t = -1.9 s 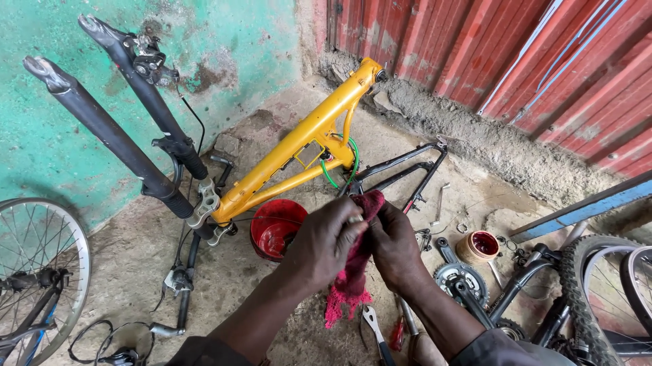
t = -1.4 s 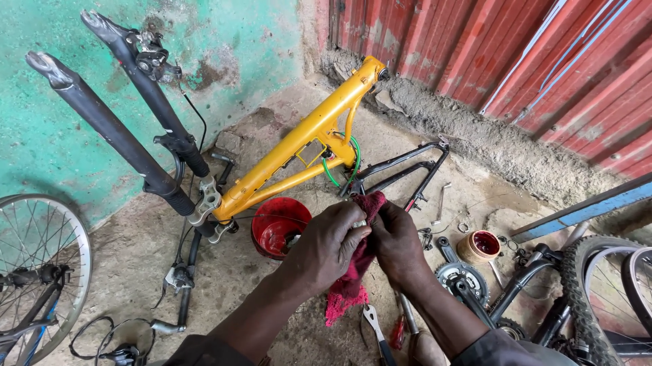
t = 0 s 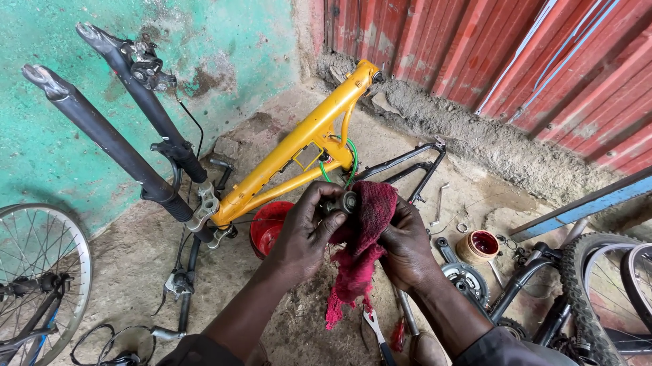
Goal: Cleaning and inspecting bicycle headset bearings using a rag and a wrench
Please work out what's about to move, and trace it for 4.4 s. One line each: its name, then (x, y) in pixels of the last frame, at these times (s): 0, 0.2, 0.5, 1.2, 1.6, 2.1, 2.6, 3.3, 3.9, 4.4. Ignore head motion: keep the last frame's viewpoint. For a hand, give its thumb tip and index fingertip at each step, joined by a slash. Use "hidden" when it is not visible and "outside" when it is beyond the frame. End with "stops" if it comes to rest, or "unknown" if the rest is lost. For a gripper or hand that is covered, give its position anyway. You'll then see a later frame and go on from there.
red rag: (362, 244) (363, 244) (366, 244) (364, 245) (360, 252) (370, 245) (362, 249) (361, 255) (375, 201) (380, 261)
small round metal bearing part: (343, 203) (345, 200) (348, 204) (348, 214) (341, 220) (349, 209) (338, 216) (342, 227) (340, 203) hidden
left hand: (341, 213)/(344, 196) (339, 210)/(342, 195) (342, 212)/(347, 197) (346, 222)/(346, 212) (343, 226)/(351, 215) (341, 216)/(348, 207) (341, 223)/(347, 214) (338, 225)/(353, 223) (336, 203)/(338, 215) (343, 216)/(339, 227)
right hand: (361, 216)/(363, 205) (364, 217)/(366, 206) (366, 214)/(370, 202) (359, 221)/(364, 210) (356, 227)/(364, 212) (384, 200)/(376, 197) (358, 226)/(359, 206) (357, 236)/(359, 219) (405, 174)/(403, 159) (381, 358)/(394, 353)

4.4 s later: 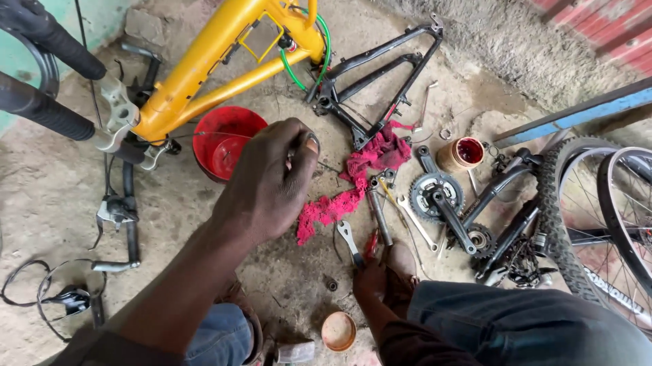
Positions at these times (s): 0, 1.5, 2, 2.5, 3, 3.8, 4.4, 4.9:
small round metal bearing part: hidden (272, 169) (260, 150) stops
flat wrench with dark grip: (354, 253) (366, 224) (348, 225) (342, 221) (363, 218) (349, 223) (369, 219) (360, 223)
left hand: (312, 146)/(308, 162) (296, 164)/(289, 164) (277, 157)/(261, 142) (276, 156)/(263, 145) (279, 160)/(267, 146) (280, 161)/(269, 152) (288, 150)/(267, 151) (288, 151)/(272, 150)
right hand: (357, 270)/(370, 264) (371, 241)/(371, 235) (357, 248)/(358, 243) (353, 246)/(358, 237) (354, 241)/(359, 235) (353, 246)/(347, 241) (358, 244)/(355, 235) (354, 250)/(349, 243)

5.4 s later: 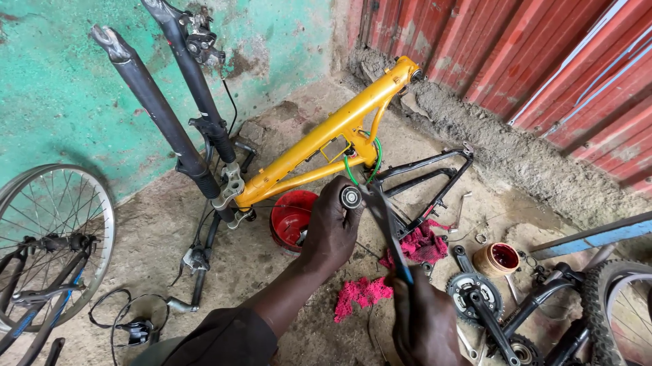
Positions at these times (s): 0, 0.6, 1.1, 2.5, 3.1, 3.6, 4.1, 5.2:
small round metal bearing part: (350, 197) (347, 197) (345, 207) (401, 242) (405, 233) (412, 236) (403, 239) (411, 222)
flat wrench with dark grip: (399, 258) (413, 264) (420, 272) (508, 192) (505, 204) (509, 213) (505, 208) (520, 210)
left hand: (360, 204)/(357, 197) (363, 202)/(355, 200) (365, 207)/(359, 211) (420, 248)/(409, 250) (406, 237)/(402, 240) (402, 236)/(401, 242) (396, 244)/(397, 245) (412, 225)/(418, 227)
right hand: (395, 283)/(394, 281) (404, 285)/(399, 284) (410, 290)/(406, 289) (502, 182)/(477, 220) (505, 183)/(476, 222) (513, 190)/(482, 226) (510, 186)/(474, 221) (536, 189)/(505, 225)

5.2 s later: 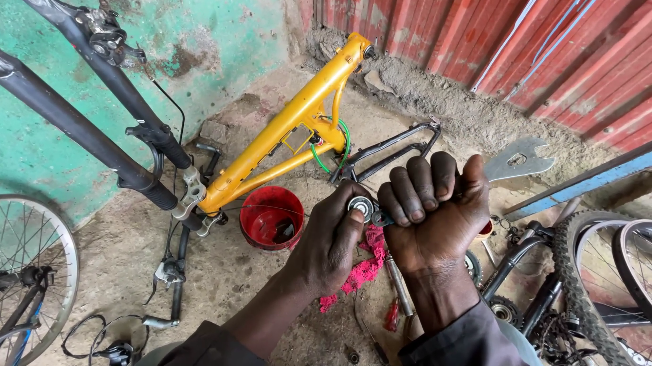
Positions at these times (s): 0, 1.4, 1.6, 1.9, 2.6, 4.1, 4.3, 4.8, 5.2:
small round metal bearing part: (360, 209) (362, 215) (362, 216) (361, 216) (335, 199) (340, 212) (339, 215) (331, 207) (333, 205)
flat wrench with dark grip: (464, 183) (469, 177) (466, 175) (465, 175) (442, 102) (445, 128) (446, 128) (414, 144) (422, 136)
left hand: (359, 213)/(369, 213) (364, 229)/(372, 207) (368, 227)/(371, 208) (366, 232)/(371, 209) (352, 210)/(350, 189) (350, 223)/(353, 200) (347, 225)/(354, 202) (344, 219)/(348, 201) (341, 225)/(345, 193)
right hand: (477, 158)/(451, 201) (478, 155)/(441, 196) (471, 155)/(440, 195) (469, 153)/(439, 195) (431, 104)/(419, 93) (456, 121)/(413, 167) (447, 126)/(407, 168) (427, 121)/(417, 155) (435, 117)/(409, 157)

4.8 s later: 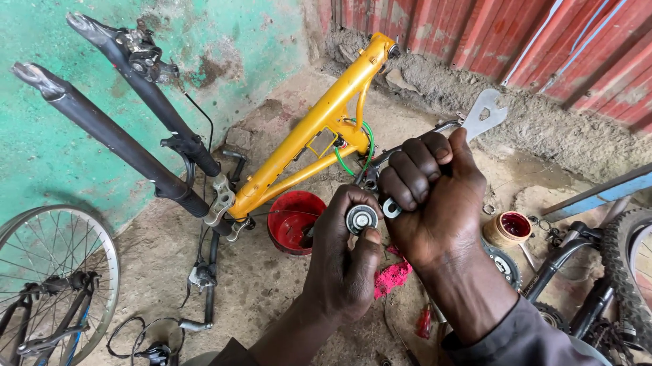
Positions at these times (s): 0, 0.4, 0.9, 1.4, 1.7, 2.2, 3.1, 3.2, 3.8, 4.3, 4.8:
small round metal bearing part: (362, 220) (363, 218) (373, 220) (372, 226) (365, 229) (366, 231) (370, 231) (370, 231) (369, 239) (366, 228) (365, 223)
flat wrench with dark grip: (448, 153) (459, 145) (483, 137) (470, 146) (466, 144) (479, 138) (467, 137) (466, 133) (445, 139) (456, 138) (475, 137)
left hand: (376, 233)/(379, 213) (372, 239)/(375, 205) (384, 239)/(388, 206) (377, 245)/(387, 207) (371, 251)/(377, 217) (375, 247)/(376, 229) (376, 245)/(385, 223) (376, 244)/(385, 225) (376, 250)/(390, 229) (370, 243)/(380, 222) (368, 237)/(374, 215)
right hand: (462, 127)/(452, 164) (473, 125)/(445, 168) (494, 131)/(451, 178) (483, 129)/(452, 172) (476, 130)/(447, 176) (488, 128)/(451, 174) (473, 129)/(438, 175) (471, 128)/(435, 176) (452, 140)/(420, 188) (476, 118)/(450, 153) (492, 117)/(454, 182)

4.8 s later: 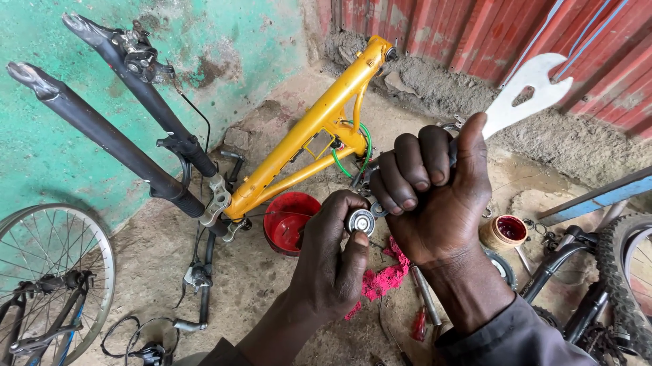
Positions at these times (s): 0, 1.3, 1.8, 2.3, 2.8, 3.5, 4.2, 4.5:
small round metal bearing part: (361, 223) (366, 230) (372, 231) (374, 229) (372, 227) (373, 227) (375, 232) (373, 227)
flat wrench with dark grip: (469, 137) (458, 144) (459, 145) (474, 139) (477, 138) (477, 138) (477, 138) (466, 151)
left hand: (363, 236)/(370, 215) (368, 242)/(378, 225) (377, 245)/(381, 222) (382, 243)/(385, 219) (380, 244)/(382, 213) (381, 243)/(381, 213) (377, 249)/(390, 219) (370, 242)/(386, 229)
right hand: (485, 117)/(449, 182) (488, 118)/(455, 178) (487, 118)/(457, 175) (511, 111)/(477, 168) (513, 110)/(480, 167) (506, 111)/(469, 177) (481, 132)/(438, 195) (474, 139)/(427, 197)

